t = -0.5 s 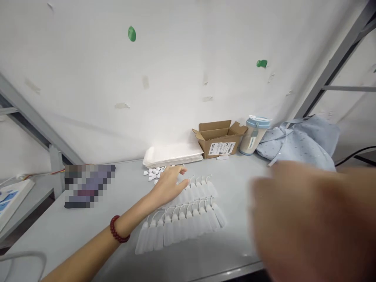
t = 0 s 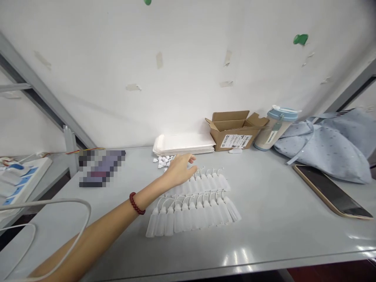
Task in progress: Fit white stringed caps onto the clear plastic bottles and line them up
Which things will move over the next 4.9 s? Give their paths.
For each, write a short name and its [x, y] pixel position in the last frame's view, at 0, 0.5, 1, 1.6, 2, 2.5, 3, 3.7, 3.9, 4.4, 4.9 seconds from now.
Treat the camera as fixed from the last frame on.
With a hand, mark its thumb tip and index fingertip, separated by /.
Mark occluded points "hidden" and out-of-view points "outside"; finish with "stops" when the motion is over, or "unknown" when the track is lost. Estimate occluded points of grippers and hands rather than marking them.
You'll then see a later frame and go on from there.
clear plastic bottle: [236, 151] [235, 151] [235, 151] [232, 151] [197, 178] [197, 180] [199, 181] [198, 177] [199, 177] [198, 176] [203, 173]
thin white cap string: hidden hidden hidden [165, 161] [185, 172] [187, 173] [189, 173] [187, 165] [188, 164] [190, 164] [192, 158]
left hand: [196, 167]/[196, 161] [192, 156]/[193, 158] [191, 156]/[193, 162] [167, 161]/[166, 159] [185, 175]/[187, 175] [186, 177]/[191, 177] [189, 177]/[192, 179] [190, 181]/[194, 180] [189, 180]/[193, 176] [186, 178]/[193, 180] [164, 170]/[170, 168]

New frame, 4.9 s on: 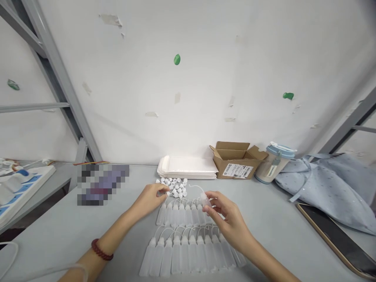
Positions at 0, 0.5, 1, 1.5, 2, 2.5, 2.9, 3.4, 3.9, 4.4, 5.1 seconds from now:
clear plastic bottle: [206, 203] [208, 203] [200, 209] [199, 214] [207, 212] [205, 213] [205, 215] stops
thin white cap string: [197, 186] [199, 186] [193, 193] [189, 200] [187, 204] [187, 211] stops
white cone cap: hidden [163, 193] [190, 200] [193, 206] [196, 209] [197, 213] stops
left hand: [166, 194]/[172, 193] [163, 196]/[165, 195] [192, 202]/[193, 198] [195, 210]/[195, 206] [197, 206]/[199, 216] [199, 214]/[203, 215] [198, 209]/[195, 226] [200, 213]/[200, 224] [201, 213]/[202, 223] [201, 215]/[203, 222] [199, 216]/[199, 220]
right hand: [207, 206]/[203, 200] [208, 205]/[203, 198] [202, 213]/[197, 205] [201, 217]/[196, 205] [206, 212]/[200, 210] [207, 211]/[204, 204] [207, 212]/[203, 205] [207, 212]/[202, 205] [207, 210]/[202, 205] [206, 209]/[202, 206] [204, 212]/[203, 213]

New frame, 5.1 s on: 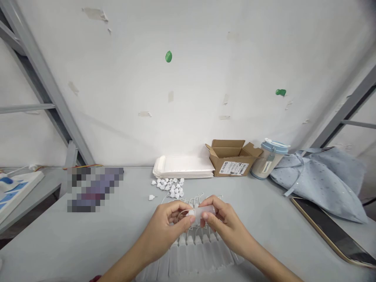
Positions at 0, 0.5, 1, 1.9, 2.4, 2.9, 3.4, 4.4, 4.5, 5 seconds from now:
clear plastic bottle: [204, 212] [204, 211] [202, 213] [201, 215] [222, 176] [217, 179] [217, 183] stops
clear plastic bottle with string: hidden hidden hidden hidden [223, 212] [223, 212] [225, 212] [208, 207] [200, 209] [202, 217]
thin white cap string: [183, 211] [183, 215] [182, 218] [183, 226] [197, 196] [204, 180] stops
white cone cap: [192, 213] [192, 215] [191, 218] [193, 220] [215, 175] [211, 179] stops
white cone cap: [151, 197] [151, 197] [151, 197] [151, 197] [151, 197] [154, 195] [166, 189] [186, 201] [187, 200] [190, 204]
left hand: [195, 215]/[196, 218] [194, 212]/[194, 224] [198, 224]/[189, 226] [195, 229]/[186, 242] [151, 197]/[158, 191] [151, 198]/[157, 198] [164, 193]/[166, 191] [188, 204]/[187, 200] [189, 202]/[188, 200] [193, 209]/[193, 204]
right hand: [201, 210]/[200, 211] [201, 211]/[198, 211] [202, 216]/[202, 217] [201, 214]/[201, 224] [223, 177]/[219, 173] [225, 180]/[222, 180] [225, 206]/[230, 210] [207, 199]/[205, 205] [202, 208]/[200, 212] [199, 211]/[195, 212]

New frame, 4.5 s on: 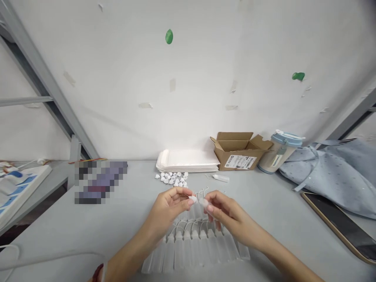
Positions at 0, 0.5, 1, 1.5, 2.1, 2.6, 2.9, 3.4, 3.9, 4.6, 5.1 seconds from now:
clear plastic bottle with string: [206, 205] [208, 214] [209, 213] [209, 212] [209, 212] [209, 214] [209, 215] [214, 219] [212, 221] [205, 207] [206, 205]
white cone cap: [193, 199] [197, 204] [196, 203] [196, 203] [195, 202] [196, 204] [198, 207] [201, 212] [198, 213] [193, 205] [194, 206]
left hand: [194, 199]/[193, 195] [199, 205]/[199, 201] [197, 204]/[195, 199] [197, 204]/[197, 200] [196, 202]/[195, 201] [199, 205]/[196, 203] [200, 207]/[199, 206] [202, 214]/[204, 209] [203, 217]/[204, 216] [198, 208]/[198, 207] [198, 206]/[199, 216]
right hand: [208, 204]/[206, 208] [205, 208]/[201, 208] [207, 205]/[199, 202] [208, 204]/[202, 202] [209, 206]/[201, 205] [207, 207]/[204, 206] [207, 204]/[206, 206] [208, 201]/[207, 206] [208, 205]/[203, 207] [209, 203]/[203, 208] [212, 199]/[206, 207]

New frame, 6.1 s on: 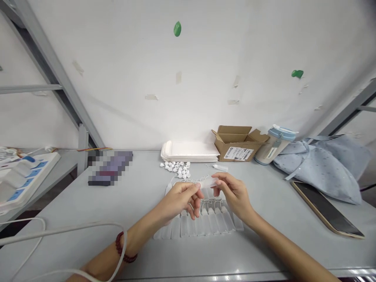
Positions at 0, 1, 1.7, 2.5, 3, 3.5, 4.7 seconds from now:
clear plastic bottle with string: [207, 183] [210, 193] [209, 192] [209, 192] [208, 193] [223, 168] [223, 167]
white cone cap: [198, 185] [203, 196] [199, 191] [200, 191] [201, 194] [215, 166] [217, 165]
left hand: [201, 182]/[201, 200] [204, 197]/[198, 213] [201, 186]/[197, 203] [201, 189]/[197, 206] [202, 194]/[198, 204] [178, 175]/[181, 178] [183, 178]/[186, 183]
right hand: [216, 179]/[211, 179] [213, 184]/[217, 198] [213, 194]/[208, 188] [211, 194]/[205, 193] [212, 189]/[209, 199] [224, 166]/[222, 172] [227, 170]/[222, 171]

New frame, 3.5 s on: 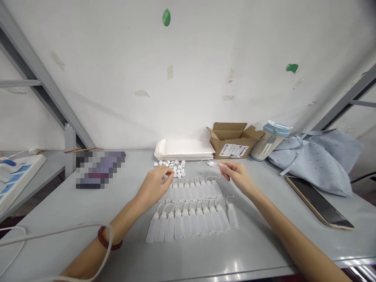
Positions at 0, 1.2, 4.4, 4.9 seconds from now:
left hand: [172, 175]/[176, 178] [178, 178]/[181, 182] [181, 174]/[184, 170] [181, 174]/[184, 171]

